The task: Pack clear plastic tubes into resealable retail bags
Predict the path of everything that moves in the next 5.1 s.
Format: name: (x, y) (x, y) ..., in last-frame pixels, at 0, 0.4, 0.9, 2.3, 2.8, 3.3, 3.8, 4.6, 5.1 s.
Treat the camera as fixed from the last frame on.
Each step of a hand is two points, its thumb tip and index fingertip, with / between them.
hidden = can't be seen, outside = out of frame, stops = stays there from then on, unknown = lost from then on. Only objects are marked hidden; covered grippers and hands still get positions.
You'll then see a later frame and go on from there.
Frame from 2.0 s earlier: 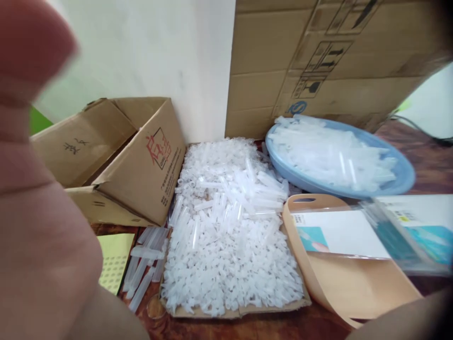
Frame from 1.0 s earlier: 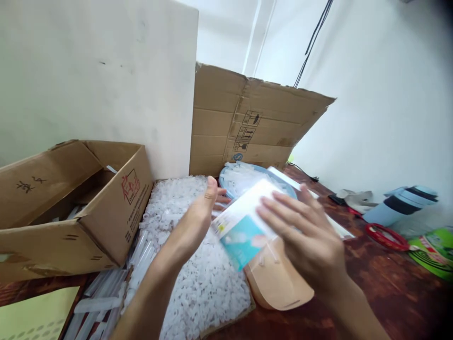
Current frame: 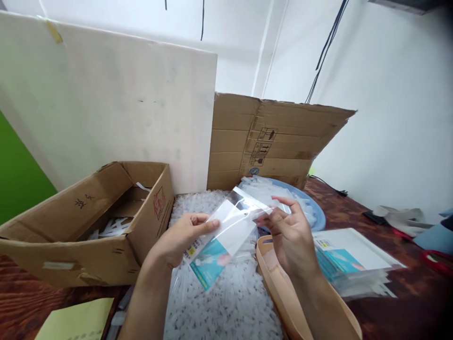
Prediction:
clear retail bag with teal and white card: (223, 241) (239, 274) outside outside stops
clear plastic tube: (248, 217) (241, 275) hidden hidden hidden hidden hidden hidden hidden
clear plastic tube: hidden hidden hidden (232, 292) (208, 327) (136, 324) (159, 291) outside (225, 329)
white adhesive backing strip: (253, 199) (269, 232) outside outside stops
left hand: (224, 221)/(220, 235) (225, 251)/(221, 275) outside (222, 302)/(235, 291) (202, 323)/outside (127, 319)/(149, 334) (158, 311)/(162, 313) (221, 322)/(224, 329) (217, 329)/(222, 338)
right hand: (271, 204)/(276, 197) (267, 268)/(251, 257) (254, 285)/(239, 287) (241, 293)/(247, 295) (210, 329)/(224, 333) (168, 242)/(166, 240) (188, 274)/(183, 263) (234, 291)/(244, 337) (230, 321)/(228, 319)

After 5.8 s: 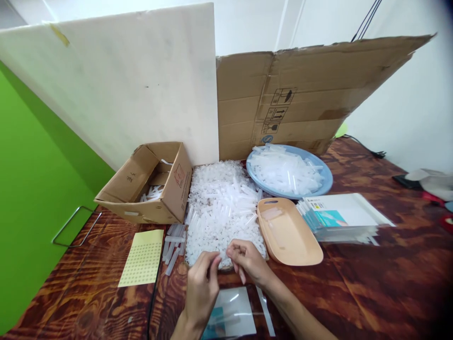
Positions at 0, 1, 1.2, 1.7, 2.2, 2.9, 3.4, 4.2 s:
clear retail bag with teal and white card: (232, 314) (224, 294) (226, 289) (227, 282) (229, 259) (225, 288) (236, 270) (217, 239)
clear plastic tube: (223, 255) (256, 256) (247, 251) hidden hidden hidden hidden hidden
white adhesive backing strip: (266, 312) (246, 267) (249, 261) (252, 249) (236, 229) (195, 239) hidden hidden
left hand: (218, 259)/(223, 258) (214, 286)/(218, 283) (218, 281)/(220, 277) (219, 256)/(226, 262) (234, 274)/(240, 257) (185, 223)/(188, 228) unknown
right hand: (226, 249)/(229, 260) (257, 253)/(256, 251) (246, 253)/(254, 245) (245, 255)/(232, 266) (235, 236)/(229, 235) (221, 256)/(212, 259) (239, 236)/(231, 236) (232, 230)/(231, 232)

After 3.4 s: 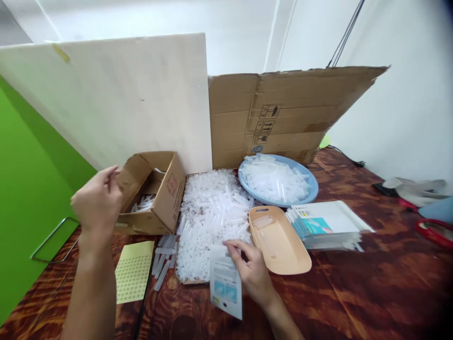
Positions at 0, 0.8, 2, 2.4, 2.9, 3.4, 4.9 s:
clear retail bag with teal and white card: (226, 280) (204, 250) (214, 278) (212, 286) (210, 284) (208, 282) (210, 290)
right hand: (228, 245)/(221, 245) (221, 239)/(220, 242) (235, 309)/(235, 307) (232, 311)/(235, 320) (230, 304)/(235, 317) (230, 300)/(235, 315) (229, 303)/(233, 290)

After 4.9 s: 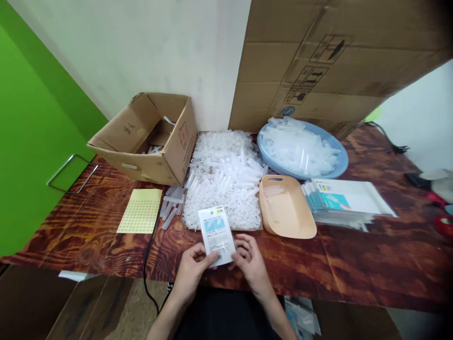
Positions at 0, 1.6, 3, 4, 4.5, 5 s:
clear retail bag with teal and white card: (350, 196) (350, 196) (223, 226) hidden (223, 254) (223, 254)
clear plastic tube: hidden hidden (273, 198) (225, 228) (218, 260) (218, 260)
white adhesive backing strip: hidden hidden (242, 195) hidden (259, 266) (259, 266)
left hand: (218, 252)/(217, 254) (248, 240)/(248, 246) (218, 214)/(218, 225) unknown
right hand: (232, 249)/(236, 239) (371, 242)/(370, 222) (275, 199)/(270, 199) (256, 237)/(247, 233) (237, 205)/(236, 206) (235, 195)/(235, 195)

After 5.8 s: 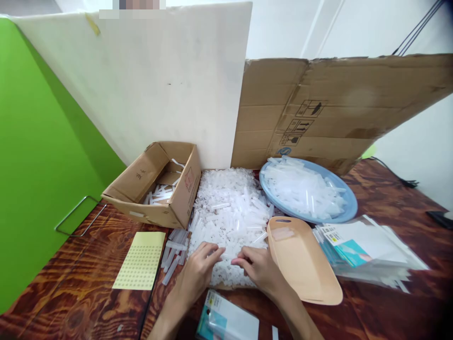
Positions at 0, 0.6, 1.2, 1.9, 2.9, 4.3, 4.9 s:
clear retail bag with teal and white card: (232, 321) (232, 321) (232, 321) (232, 321) (232, 321) outside outside
clear plastic tube: (227, 335) (227, 335) (227, 335) (227, 335) (227, 335) outside hidden
clear plastic tube: (228, 257) (206, 268) (171, 259) (221, 272) (232, 285) (258, 303) (245, 304)
white adhesive backing strip: (275, 332) (275, 332) (275, 332) (275, 332) (275, 332) outside (244, 331)
left hand: (216, 257)/(229, 250) (200, 267)/(209, 264) (167, 266)/(175, 260) (214, 277)/(223, 272) (224, 286)/(233, 283) (211, 330)/(212, 316) (202, 337)/(197, 334)
right hand: (232, 256)/(240, 267) (210, 261)/(217, 263) (202, 210)/(201, 208) (232, 272)/(228, 267) (237, 282)/(236, 285) (275, 307)/(269, 306) (255, 320)/(233, 305)

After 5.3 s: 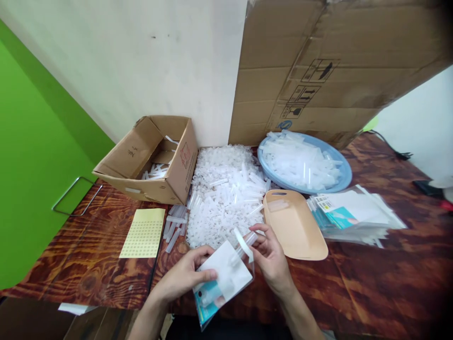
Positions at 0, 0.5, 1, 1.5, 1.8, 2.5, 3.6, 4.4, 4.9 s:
clear retail bag with teal and white card: (222, 280) (226, 278) (233, 245) (242, 274) (239, 267) (236, 232) (225, 239) (227, 248) (226, 247)
white adhesive backing strip: (243, 246) (260, 253) (239, 234) (212, 210) (195, 195) hidden hidden hidden hidden
left hand: (220, 274)/(218, 263) (224, 255)/(224, 257) (241, 263)/(244, 243) (236, 233)/(241, 239) (187, 186)/(191, 189) (241, 249)/(234, 214) (210, 253)/(216, 252) (216, 269)/(216, 274) (218, 270)/(218, 275)
right hand: (248, 246)/(250, 233) (249, 260)/(236, 266) (245, 229)/(237, 227) (236, 240)/(231, 249) (242, 243)/(231, 238) (247, 222)/(239, 209) (246, 250)/(240, 255) (245, 271)/(245, 275) (244, 268)/(245, 274)

